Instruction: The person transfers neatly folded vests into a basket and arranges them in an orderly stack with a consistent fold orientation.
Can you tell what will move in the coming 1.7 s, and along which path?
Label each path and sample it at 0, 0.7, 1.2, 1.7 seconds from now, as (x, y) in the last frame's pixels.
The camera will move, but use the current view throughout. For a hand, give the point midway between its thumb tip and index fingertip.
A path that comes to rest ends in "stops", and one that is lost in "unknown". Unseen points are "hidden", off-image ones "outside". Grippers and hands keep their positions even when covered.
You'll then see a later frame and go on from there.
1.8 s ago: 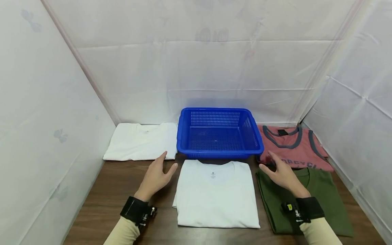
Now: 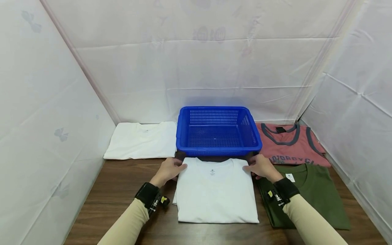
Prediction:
right hand: (241, 167) (241, 168) (244, 165) (246, 160)

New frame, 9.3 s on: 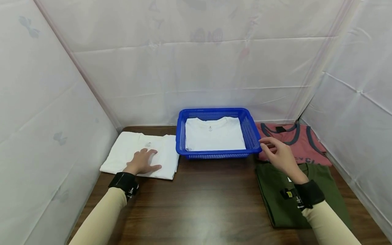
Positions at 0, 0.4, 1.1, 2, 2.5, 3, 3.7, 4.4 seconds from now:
folded white shirt: (142, 155) (144, 165) (145, 168) (149, 169) (149, 169) (149, 177) (152, 187) (171, 197)
left hand: (153, 160) (154, 171) (143, 156) (135, 152) (136, 153) (135, 160) (138, 171) (155, 175)
right hand: (257, 144) (255, 148) (257, 149) (256, 156) (253, 161) (247, 168) (237, 177) (230, 183)

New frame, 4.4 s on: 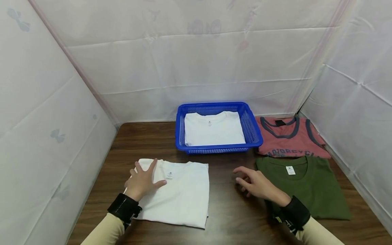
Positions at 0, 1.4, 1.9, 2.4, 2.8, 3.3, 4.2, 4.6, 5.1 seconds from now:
folded white shirt: (171, 192) (203, 191) (208, 190) (212, 188) (214, 189) (216, 189) stops
left hand: (155, 171) (176, 165) (173, 163) (174, 169) (178, 172) (179, 175) (178, 177) stops
right hand: (230, 178) (231, 173) (239, 168) (240, 170) (241, 170) (242, 164) (240, 172) (240, 171) (244, 169)

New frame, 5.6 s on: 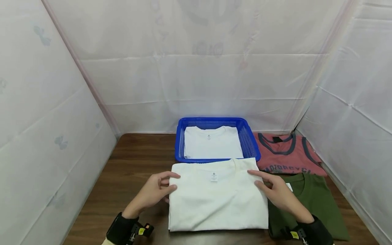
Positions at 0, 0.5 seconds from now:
folded white shirt: (217, 195) (218, 179)
left hand: (174, 184) (172, 171)
right hand: (248, 178) (251, 164)

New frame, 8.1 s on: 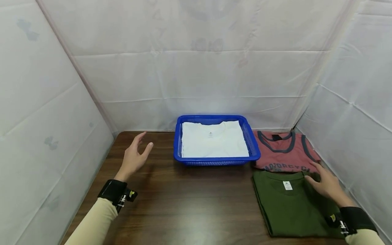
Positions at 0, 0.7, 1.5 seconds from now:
left hand: (143, 139) (143, 146) (148, 150)
right hand: (304, 169) (306, 180) (299, 179)

